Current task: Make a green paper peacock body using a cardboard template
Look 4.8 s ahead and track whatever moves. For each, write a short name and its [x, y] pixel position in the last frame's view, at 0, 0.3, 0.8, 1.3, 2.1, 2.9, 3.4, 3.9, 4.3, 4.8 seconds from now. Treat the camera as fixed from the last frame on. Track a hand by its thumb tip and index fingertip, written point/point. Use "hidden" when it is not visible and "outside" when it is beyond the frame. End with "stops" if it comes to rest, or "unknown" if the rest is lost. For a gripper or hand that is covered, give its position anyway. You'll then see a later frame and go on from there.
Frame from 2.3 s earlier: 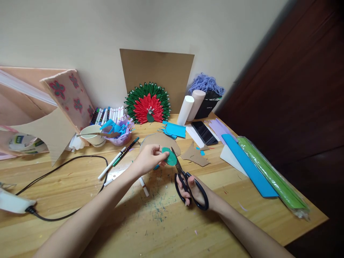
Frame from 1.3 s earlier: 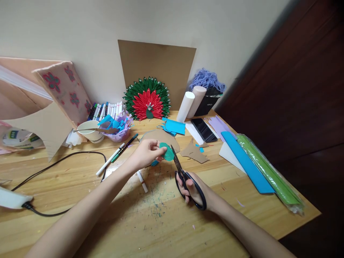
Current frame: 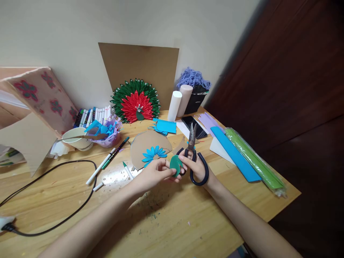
green peacock body cutout: [176, 165] [173, 163] [168, 171] [155, 154] [155, 154] [155, 154] [157, 157] stops
black scissors: [191, 153] [193, 148] [191, 152] [197, 149] stops
left hand: [182, 169]/[177, 172] [179, 166]/[177, 172] [170, 169]/[169, 179] [151, 166]/[155, 166] [160, 180]/[160, 163] [159, 179]/[160, 164] [156, 169]/[156, 154] [159, 163]/[156, 149] [161, 164]/[156, 144] [163, 165]/[156, 146]
right hand: [178, 155]/[180, 160] [184, 146]/[183, 155] [185, 150]/[185, 149] [156, 150]/[158, 149] [157, 151]/[157, 151] [168, 154]/[166, 154] [169, 154]/[170, 155] [171, 153]/[172, 155] [175, 152]/[175, 157] [175, 154]/[173, 154]

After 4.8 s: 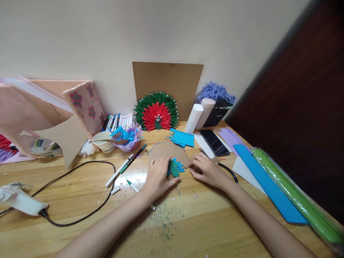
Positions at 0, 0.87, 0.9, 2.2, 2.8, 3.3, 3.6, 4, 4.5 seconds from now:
green peacock body cutout: [174, 169] [173, 169] [173, 170] [173, 169] [173, 168] [173, 168] [173, 166] [123, 186] [127, 200]
white marker with green tip: [135, 189] [135, 189] [135, 189] [135, 189] [135, 189] [135, 189] [135, 189] [135, 190] [151, 202]
left hand: [179, 179]/[174, 158] [176, 176]/[173, 162] [176, 176]/[173, 162] [176, 176]/[173, 161] [177, 177]/[172, 158] [176, 177]/[172, 159] [175, 177]/[171, 159] [120, 202]/[116, 180] [119, 218]/[119, 192]
right hand: [193, 169]/[191, 169] [190, 169]/[189, 168] [190, 169]/[189, 168] [199, 155]/[198, 156] [184, 171]/[179, 170] [188, 164]/[188, 166] [195, 156]/[192, 156] [141, 201]/[136, 202] [137, 205]/[133, 204]

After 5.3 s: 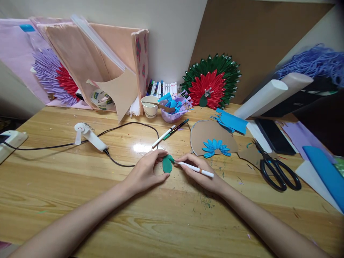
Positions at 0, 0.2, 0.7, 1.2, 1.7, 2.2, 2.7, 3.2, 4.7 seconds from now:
white marker with green tip: [194, 168] [195, 168] [196, 169] [197, 170] [198, 169] [198, 171] [201, 170] [201, 173] [202, 175]
right hand: [182, 167]/[176, 164] [182, 167]/[177, 164] [184, 168]/[179, 166] [184, 169]/[180, 167] [184, 168]/[181, 168] [184, 168]/[182, 169] [186, 168]/[185, 169] [185, 173]/[184, 174] [187, 173]/[184, 174]

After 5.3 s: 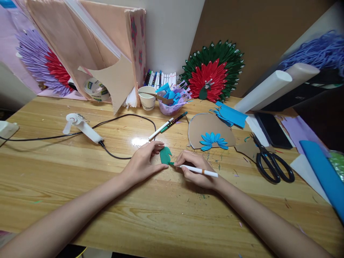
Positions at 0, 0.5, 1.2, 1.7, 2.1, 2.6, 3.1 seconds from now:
white marker with green tip: [195, 170] [191, 166] [189, 165] [196, 158] [190, 154] [192, 157] [200, 169]
white marker cap: hidden hidden hidden [155, 143] [157, 144] [158, 148] [165, 150]
left hand: [168, 167]/[165, 146] [165, 167]/[166, 144] [165, 168]/[166, 145] [155, 145]/[157, 142] [158, 145]/[159, 146] [159, 148]/[161, 148] [163, 147]/[167, 149]
right hand: [182, 167]/[178, 169] [179, 164]/[173, 162] [179, 164]/[172, 160] [184, 154]/[181, 153] [184, 153]/[175, 148] [186, 154]/[176, 151] [187, 163]/[176, 167]

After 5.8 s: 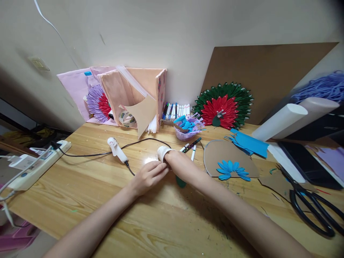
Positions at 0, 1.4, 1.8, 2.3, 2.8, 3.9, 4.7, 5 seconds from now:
white paper cup: [163, 154] [163, 153] [162, 152] [162, 152] [162, 153] [164, 158] [164, 159] [169, 160]
left hand: [163, 174]/[173, 169] [154, 164]/[164, 161] [154, 164]/[164, 161] [154, 164]/[163, 160] [154, 164]/[163, 161] [160, 176]/[170, 170] [162, 181]/[170, 176] [162, 181]/[171, 177]
right hand: [166, 158]/[164, 164] [184, 172]/[181, 174] [183, 171]/[179, 173] [186, 168]/[180, 171] [187, 165]/[182, 167] [171, 161]/[168, 164] [172, 165]/[170, 168] [174, 166]/[172, 170]

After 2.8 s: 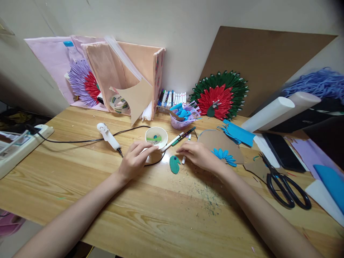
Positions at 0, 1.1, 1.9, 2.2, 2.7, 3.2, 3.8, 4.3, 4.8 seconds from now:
white paper cup: [156, 140] [159, 144] [158, 146] [163, 147] [161, 142] [162, 118] stops
left hand: [148, 151]/[158, 147] [154, 162]/[164, 157] [157, 167]/[164, 163] [157, 167]/[165, 163] [153, 157]/[164, 153] [163, 123]/[168, 123] [163, 123]/[167, 121] [122, 151]/[117, 157] [125, 149]/[115, 145]
right hand: [181, 152]/[176, 154] [165, 148]/[162, 151] [166, 152]/[164, 155] [168, 153]/[166, 157] [171, 148]/[168, 153] [205, 158]/[202, 159] [196, 159]/[193, 161] [201, 153]/[197, 154] [198, 163]/[194, 167]

